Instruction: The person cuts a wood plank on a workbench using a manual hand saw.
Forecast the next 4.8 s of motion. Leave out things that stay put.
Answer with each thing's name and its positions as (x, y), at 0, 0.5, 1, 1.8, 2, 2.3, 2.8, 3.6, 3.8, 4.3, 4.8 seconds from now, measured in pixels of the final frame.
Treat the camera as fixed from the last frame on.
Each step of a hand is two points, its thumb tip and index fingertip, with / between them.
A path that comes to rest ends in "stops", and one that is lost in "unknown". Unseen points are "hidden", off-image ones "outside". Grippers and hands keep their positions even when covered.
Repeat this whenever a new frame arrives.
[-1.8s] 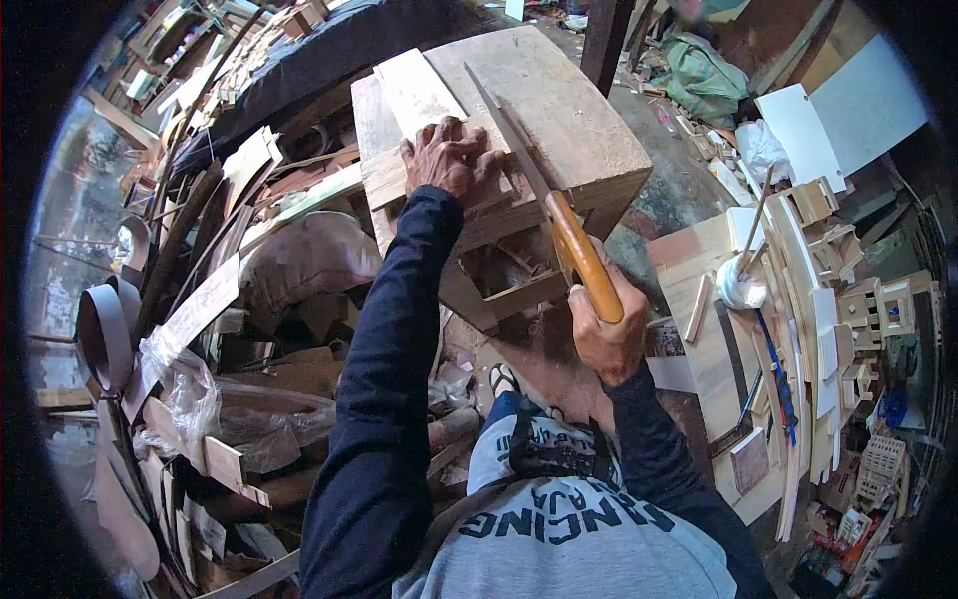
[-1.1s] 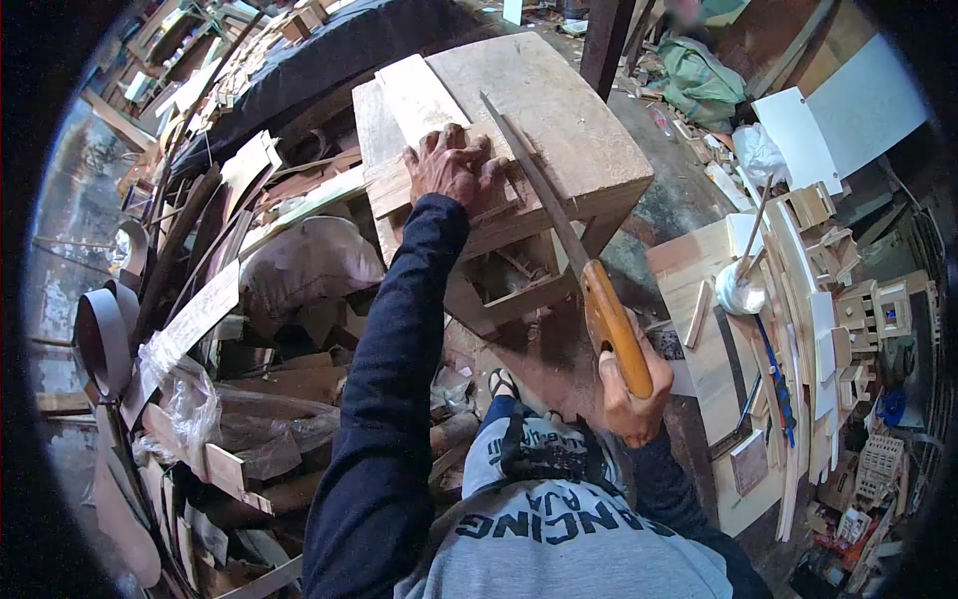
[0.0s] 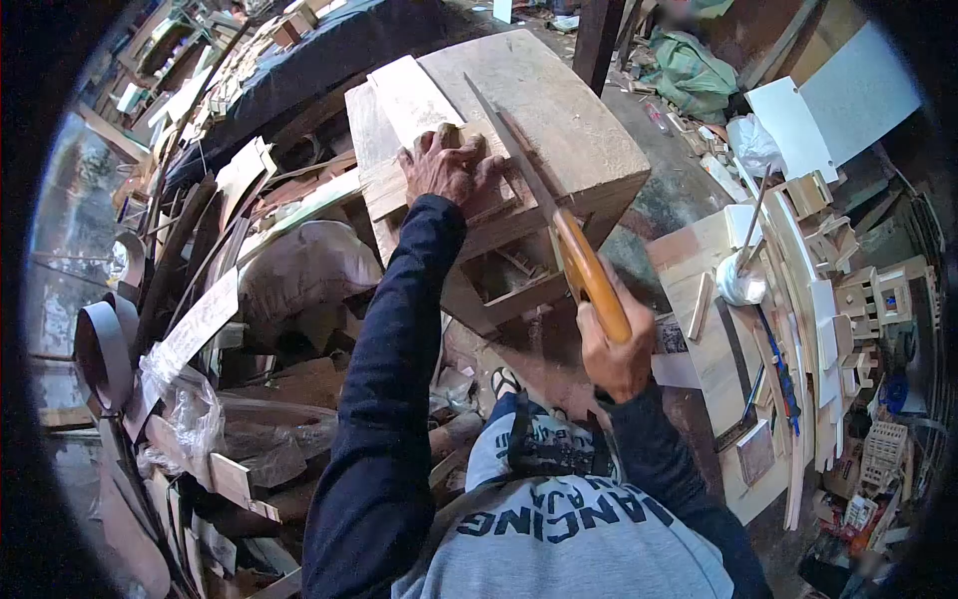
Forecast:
hand saw with wooden handle: (551, 210) (564, 221) (578, 249) (579, 189) (566, 194) (566, 201) (585, 225) (548, 249) (545, 250) (563, 280) (570, 285)
left hand: (491, 162)/(476, 150) (491, 161)/(472, 149) (495, 164)/(480, 148) (473, 128)/(436, 96) (528, 139)/(499, 116) (537, 146)/(495, 127) (462, 128)/(443, 119) (538, 193)/(583, 214) (516, 177)/(563, 199) (523, 160)/(555, 200) (522, 171)/(555, 206)
right hand: (594, 311)/(602, 260) (606, 321)/(613, 270) (622, 346)/(628, 290) (627, 286)/(642, 325) (616, 295)/(630, 333) (624, 322)/(633, 358) (638, 338)/(643, 369) (630, 337)/(597, 332) (626, 344)/(589, 342) (600, 374)/(567, 379) (610, 394)/(584, 390)

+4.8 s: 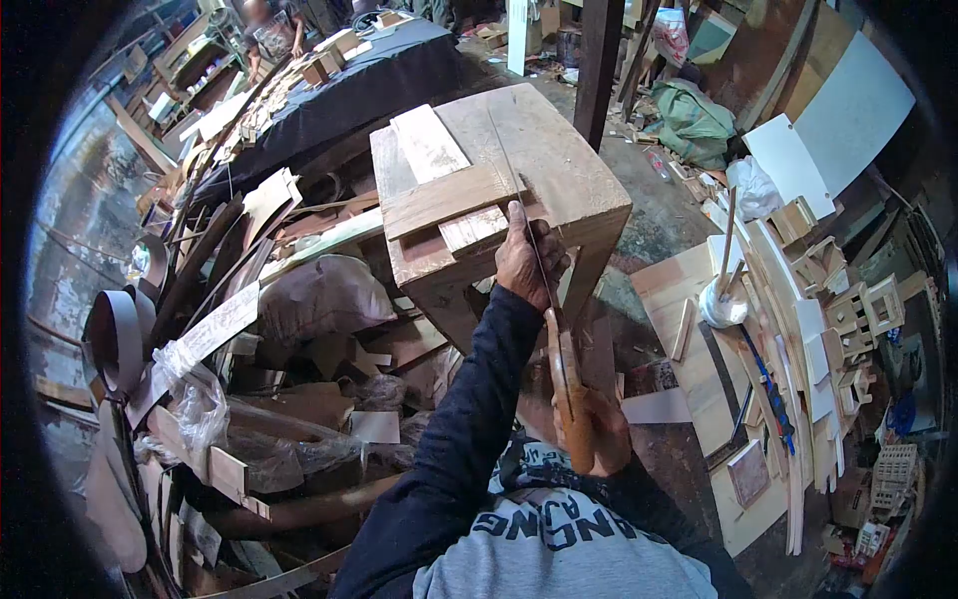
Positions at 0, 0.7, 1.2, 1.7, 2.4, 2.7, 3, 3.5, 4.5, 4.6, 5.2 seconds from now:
hand saw with wooden handle: (549, 297) (590, 267) (608, 256) (581, 265) (571, 273) (568, 274) (564, 275) (568, 285) (547, 252) (552, 264) (548, 251)
left hand: (511, 202)/(537, 231) (454, 208)/(402, 173) (437, 197)/(409, 182) (455, 210)/(427, 177) (502, 220)/(477, 178) (497, 214)/(476, 187) (498, 213)/(478, 188) (493, 211)/(477, 187) (495, 211)/(484, 194) stops
right hand: (587, 396)/(564, 393) (668, 376)/(656, 387) (668, 368)/(657, 396) (621, 360)/(625, 366) (604, 368)/(614, 365) (600, 363)/(612, 361) (598, 363)/(609, 361) (604, 370)/(619, 359) (585, 329)/(591, 291) (587, 341)/(594, 302) (587, 329)/(595, 291)

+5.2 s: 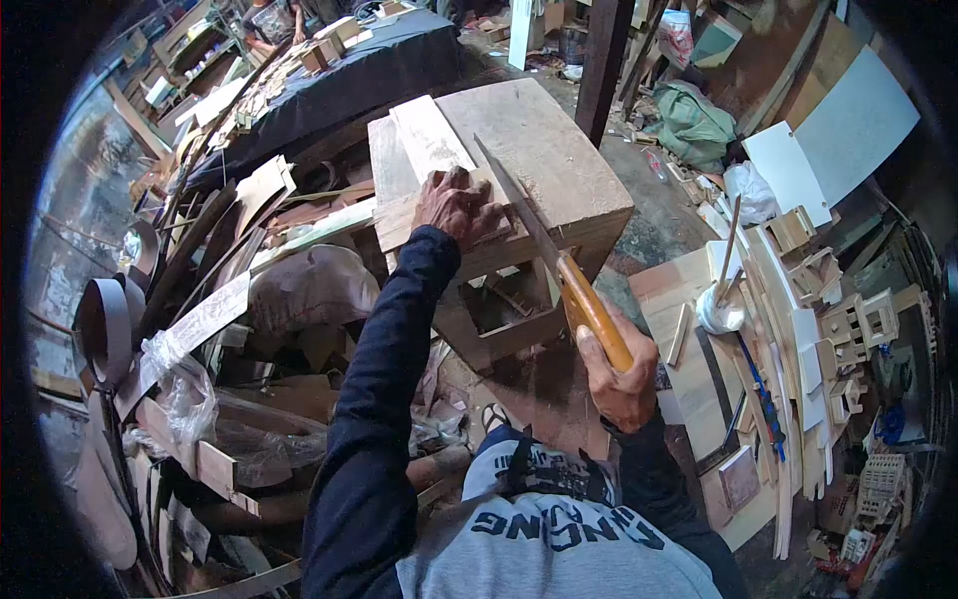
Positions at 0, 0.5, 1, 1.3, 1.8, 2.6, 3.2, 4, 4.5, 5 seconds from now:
hand saw with wooden handle: (552, 253) (564, 276) (537, 226) (537, 230) (540, 231) (554, 251) (522, 194) (540, 210) (531, 208) (549, 230)
right hand: (590, 335)/(598, 296) (598, 356)/(601, 314) (569, 294)/(571, 260) (568, 299)/(568, 263) (572, 296)/(570, 260) (589, 315)/(586, 271) (544, 252)/(556, 229) (570, 265)/(571, 252) (558, 264)/(562, 239) (585, 303)/(589, 271)

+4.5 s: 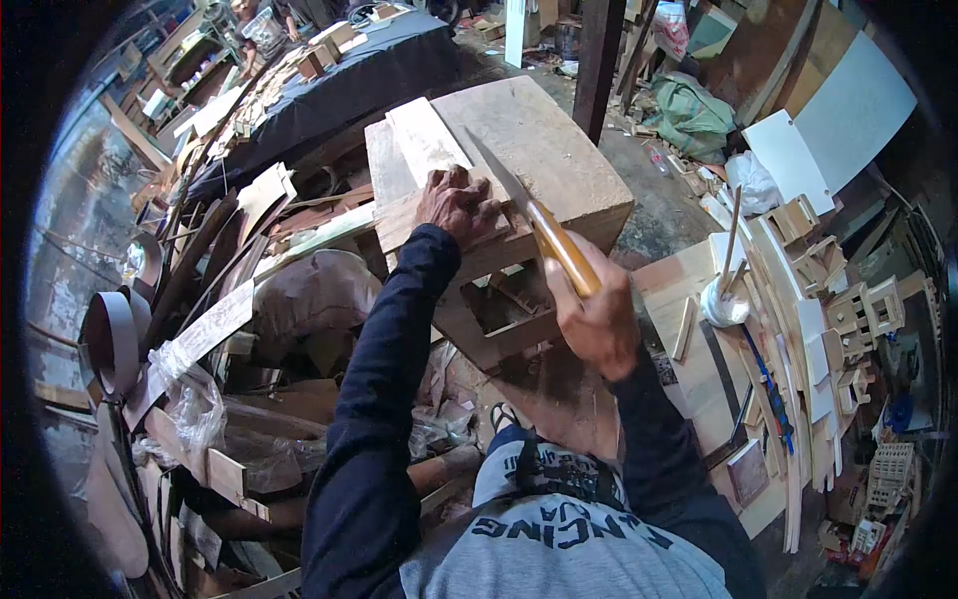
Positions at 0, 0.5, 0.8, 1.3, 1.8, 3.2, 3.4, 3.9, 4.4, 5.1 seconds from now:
hand saw with wooden handle: (527, 207) (546, 229) (522, 198) (526, 198) (535, 216) (549, 244) (564, 255) (566, 260) (581, 285) (566, 270)
right hand: (556, 262)/(560, 237) (584, 301)/(588, 268) (550, 248)/(554, 226) (556, 259)/(558, 236) (567, 281)/(570, 254) (589, 325)/(599, 287) (605, 336)/(613, 297) (610, 345)/(620, 304) (616, 371)/(627, 328) (609, 352)/(618, 311)

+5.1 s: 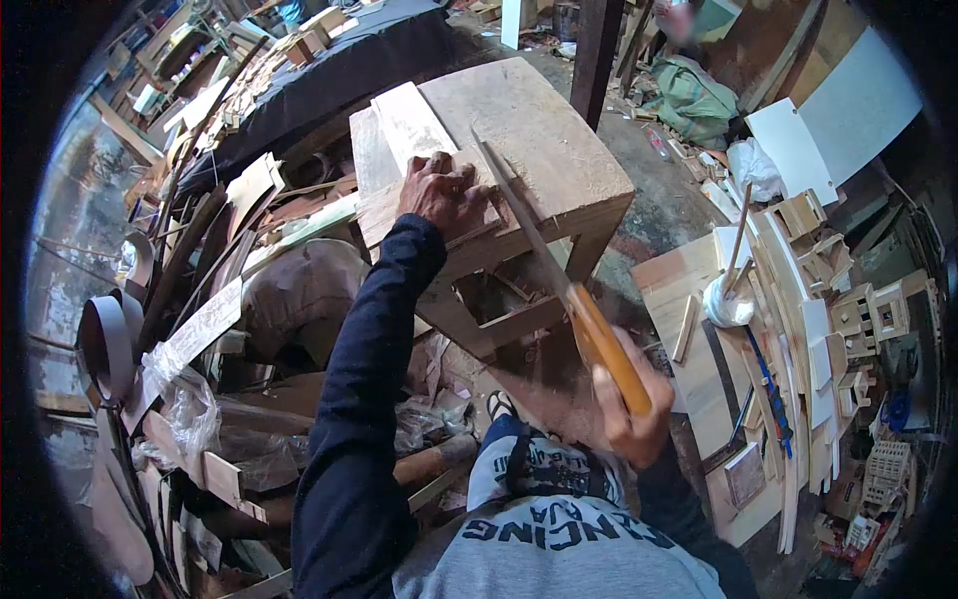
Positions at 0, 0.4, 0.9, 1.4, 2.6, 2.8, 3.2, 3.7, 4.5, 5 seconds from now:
hand saw with wooden handle: (560, 277) (558, 257) (556, 264) (530, 219) (555, 246) (526, 207) (524, 207) (557, 262) (553, 254) (551, 265)
left hand: (479, 188)/(467, 175) (480, 191)/(468, 174) (481, 189)/(471, 171) (479, 189)/(468, 170) (481, 187)/(467, 169) (480, 189)/(471, 171) (478, 186)/(463, 173) (478, 182)/(465, 167) (483, 187)/(445, 115) (458, 158)/(446, 147)
right hand: (605, 368)/(615, 323) (602, 343)/(610, 302) (595, 342)/(604, 302) (563, 297)/(571, 259) (602, 336)/(606, 293) (563, 273)/(567, 240) (558, 281)/(562, 241) (600, 348)/(609, 305) (587, 343)/(599, 304) (583, 358)/(600, 316)

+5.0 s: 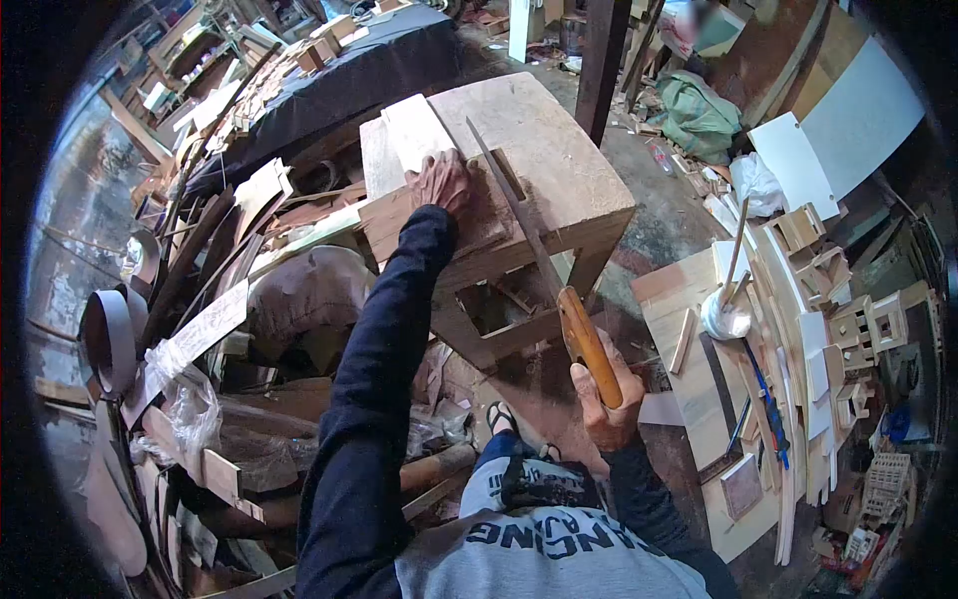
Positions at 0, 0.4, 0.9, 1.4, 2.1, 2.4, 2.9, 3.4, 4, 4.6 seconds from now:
hand saw with wooden handle: (552, 277) (537, 247) (535, 250) (541, 259) (531, 256) (552, 294) (543, 284) (542, 272) (552, 296) (567, 315)
thin brown wood plank: (439, 204) (438, 206) (437, 205) (437, 203) (435, 220) stops
left hand: (465, 172)/(453, 160) (477, 166)/(467, 172) (469, 169)/(464, 167) (466, 170)/(462, 164) (477, 190)/(462, 184) (476, 190)/(462, 176) stops
right hand: (581, 366)/(598, 326) (562, 325)/(576, 286) (559, 328)/(574, 290) (566, 336)/(578, 302) (556, 329)/(566, 297) (581, 377)/(592, 343) (566, 360)/(577, 320) (567, 348)/(578, 309) (579, 375)/(592, 339) (604, 410)/(614, 367)

